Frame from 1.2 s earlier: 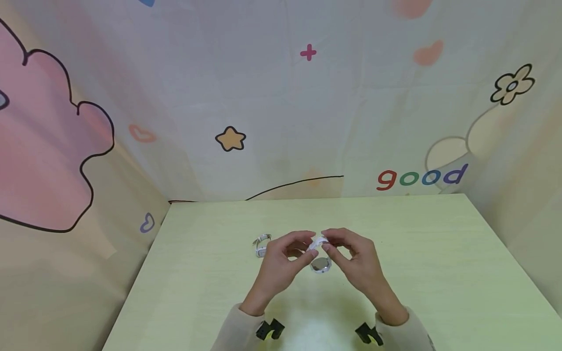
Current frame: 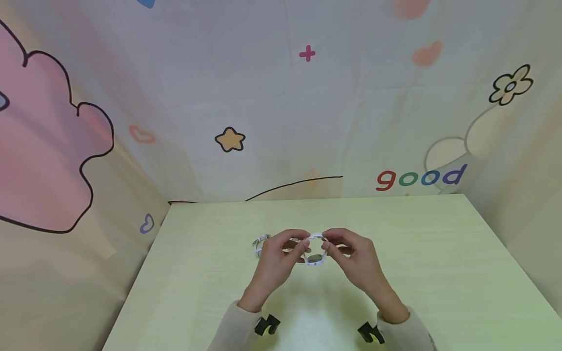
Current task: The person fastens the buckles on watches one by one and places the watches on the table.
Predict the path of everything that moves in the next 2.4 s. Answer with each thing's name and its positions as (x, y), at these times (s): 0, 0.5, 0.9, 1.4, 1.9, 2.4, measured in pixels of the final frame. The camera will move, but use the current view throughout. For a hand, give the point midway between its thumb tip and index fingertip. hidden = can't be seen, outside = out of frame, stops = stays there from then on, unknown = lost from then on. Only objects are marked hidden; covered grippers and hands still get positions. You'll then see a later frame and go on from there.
white-strap watch: (315, 250) (320, 241) (323, 237) (331, 237) (335, 244) (336, 246)
left hand: (311, 236) (314, 232) (318, 226) (325, 226) (327, 233) (328, 234)
right hand: (323, 236) (327, 230) (331, 226) (338, 225) (341, 231) (342, 234)

